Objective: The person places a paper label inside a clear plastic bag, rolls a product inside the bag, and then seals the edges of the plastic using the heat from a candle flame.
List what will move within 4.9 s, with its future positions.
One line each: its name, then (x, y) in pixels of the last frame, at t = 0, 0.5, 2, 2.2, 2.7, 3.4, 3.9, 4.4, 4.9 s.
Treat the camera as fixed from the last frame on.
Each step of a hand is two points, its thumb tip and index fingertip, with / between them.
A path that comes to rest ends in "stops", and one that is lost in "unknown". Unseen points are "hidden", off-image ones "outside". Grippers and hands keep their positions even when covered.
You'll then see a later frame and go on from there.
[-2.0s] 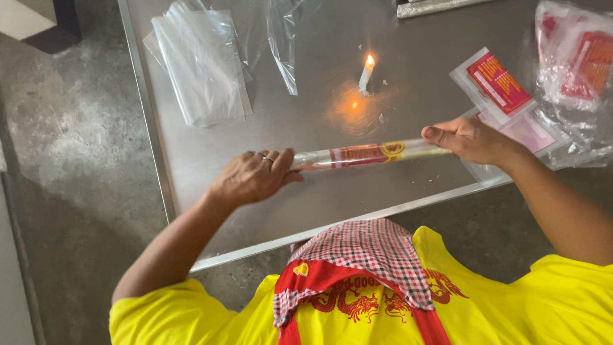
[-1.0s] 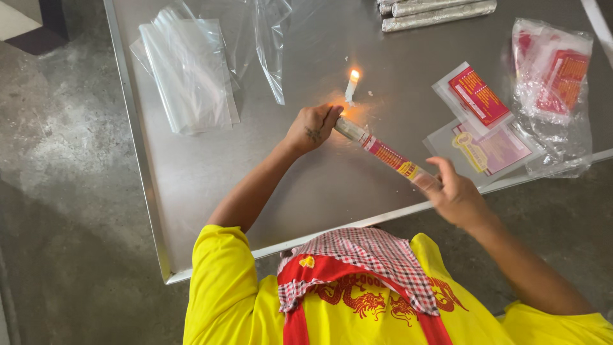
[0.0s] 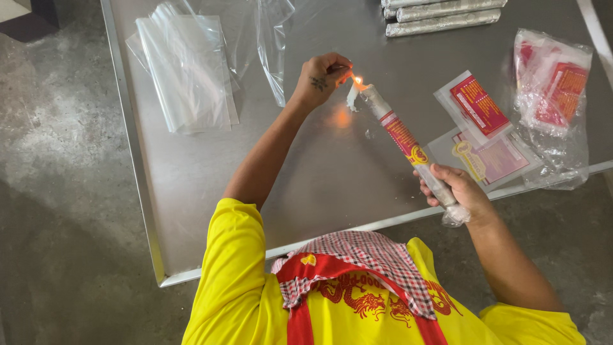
plastic-wrapped labeled roll: (410, 149) (410, 149) (408, 143) (417, 142) (390, 176) (386, 155) (387, 173) (433, 156) (419, 154)
left hand: (345, 71)/(348, 67) (353, 62)/(354, 56) (350, 62)/(349, 57) (350, 87)/(348, 84) (391, 190)/(391, 186) (369, 168)/(370, 147) (349, 146)/(372, 136) (354, 159)/(361, 163) (360, 115)/(356, 116)
right hand: (436, 167)/(421, 174) (427, 177)/(426, 164) (429, 164)/(418, 164) (439, 162)/(430, 157) (406, 186)/(408, 183) (371, 196)/(362, 179) (436, 219)/(425, 212) (431, 146)/(444, 133) (418, 169)/(426, 148)

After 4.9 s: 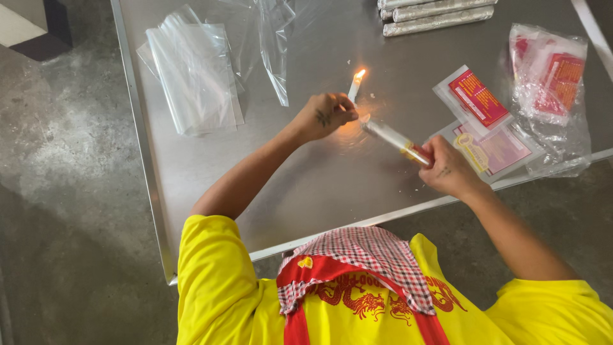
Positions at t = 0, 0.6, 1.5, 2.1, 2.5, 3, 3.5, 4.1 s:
plastic-wrapped labeled roll: (417, 153) (417, 117) (415, 118) (416, 120) (421, 127) (408, 156) (473, 204) outside
left hand: (356, 116)/(352, 118) (347, 65)/(346, 72) (348, 60)/(346, 67) (348, 59)/(346, 65) (346, 111)/(348, 115) (381, 178)/(380, 182) (376, 212)/(377, 207) (457, 323)/(462, 321)
right hand: (416, 168)/(423, 147) (419, 136)/(434, 115) (417, 140)/(431, 122) (422, 143)/(432, 126) (430, 152)/(442, 127) (382, 177)/(392, 165) (486, 231)/(488, 201) outside

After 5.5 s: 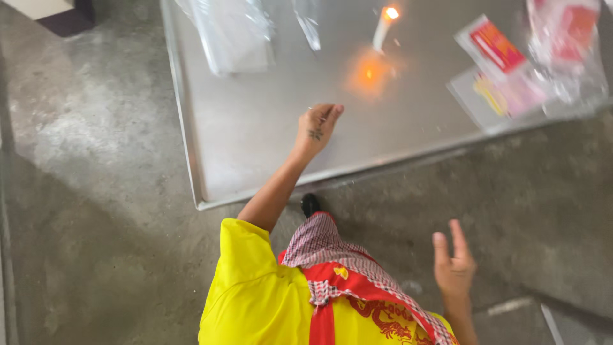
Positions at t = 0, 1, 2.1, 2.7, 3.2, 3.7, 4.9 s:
clear plastic sheet: (302, 19) (304, 153) (369, 140) stops
red and yellow printed label: (503, 94) (503, 94) (503, 94) (526, 140) (519, 138) (402, 152) (380, 138)
left hand: (341, 110)/(338, 111) (267, 229)/(272, 220) (317, 159)/(289, 138) (307, 149)/(284, 137) (295, 150)/(284, 144) (286, 160)/(277, 154) (285, 171)/(279, 167)
right hand: (444, 238)/(461, 225) (359, 158)/(354, 146) (415, 130)/(428, 111) (496, 135)/(506, 125) (521, 121)/(519, 121) (394, 157)/(391, 143) outside

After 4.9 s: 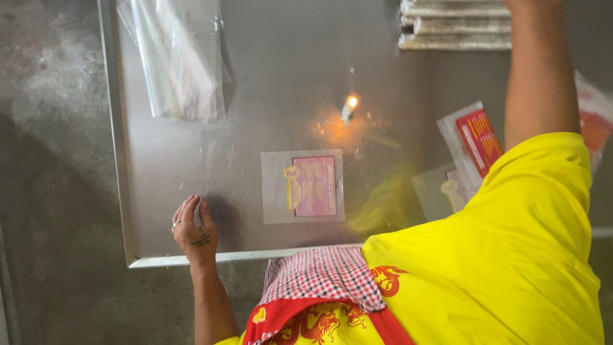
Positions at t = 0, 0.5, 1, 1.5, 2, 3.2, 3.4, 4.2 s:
clear plastic sheet: (292, 177) (292, 177) (292, 177) (302, 200) (298, 201) (306, 197) (306, 195) (313, 192)
foil-wrapped roll: hidden hidden (381, 101) (318, 216) (308, 211) (305, 216) (306, 218) (310, 211)
left hand: (203, 204)/(197, 199) (182, 211)/(176, 206) (182, 194)/(178, 190) (234, 242)/(233, 233) (219, 226)/(221, 227) (287, 224)/(292, 213) (289, 227)/(292, 213) (295, 216)/(296, 203)

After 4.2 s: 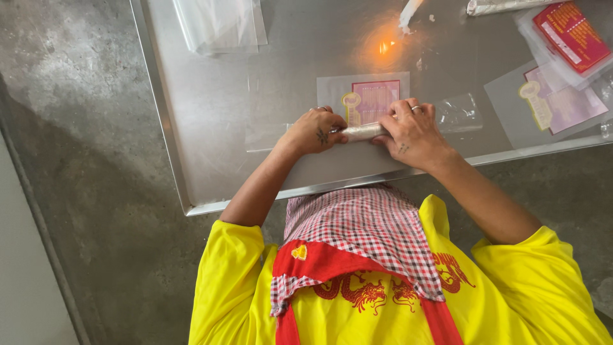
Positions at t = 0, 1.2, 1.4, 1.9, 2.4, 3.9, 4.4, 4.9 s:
clear plastic sheet: (362, 113) (376, 129) (377, 128) (373, 122) (359, 98) (384, 116) (380, 128) (380, 118)
red and yellow printed label: (367, 103) (374, 123) (374, 126) (371, 126) (356, 103) (392, 118) (369, 133) (379, 120)
foil-wrapped roll: (362, 132) (369, 137) (372, 134) (369, 126) (348, 102) (377, 117) (384, 128) (381, 119)
left hand: (346, 140)/(345, 126) (343, 154)/(347, 132) (347, 146)/(348, 130) (349, 132)/(349, 118) (311, 119)/(307, 102) (289, 106)/(293, 99) (352, 137)/(353, 122) (352, 134)/(345, 114)
right hand: (377, 143)/(383, 124) (392, 146)/(388, 131) (391, 133)/(390, 126) (394, 124)/(392, 112) (455, 84)/(461, 80) (418, 127)/(417, 113) (390, 130)/(388, 114) (402, 108)/(404, 95)

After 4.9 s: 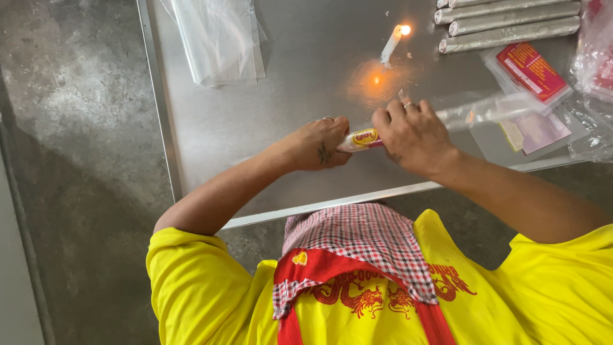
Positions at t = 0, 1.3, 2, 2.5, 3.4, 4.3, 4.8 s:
clear plastic sheet: (369, 139) (361, 146) (418, 99) (443, 81) (417, 37) (429, 89) (413, 61)
red and yellow printed label: (367, 139) (369, 147) (418, 115) (440, 92) (415, 45) (423, 106) (411, 73)
foil-wrapped roll: (369, 139) (357, 145) (418, 99) (443, 82) (417, 34) (429, 89) (413, 61)
left hand: (344, 152)/(336, 134) (328, 140)/(329, 134) (327, 64)/(312, 33) (367, 120)/(366, 108) (341, 111)/(347, 107) (390, 115)/(376, 127) (366, 111)/(368, 121)
right hand: (387, 129)/(388, 117) (389, 167)/(386, 137) (398, 135)/(404, 129) (414, 111)/(421, 110) (392, 67)/(396, 66) (400, 122)/(407, 120) (392, 91)/(398, 89)

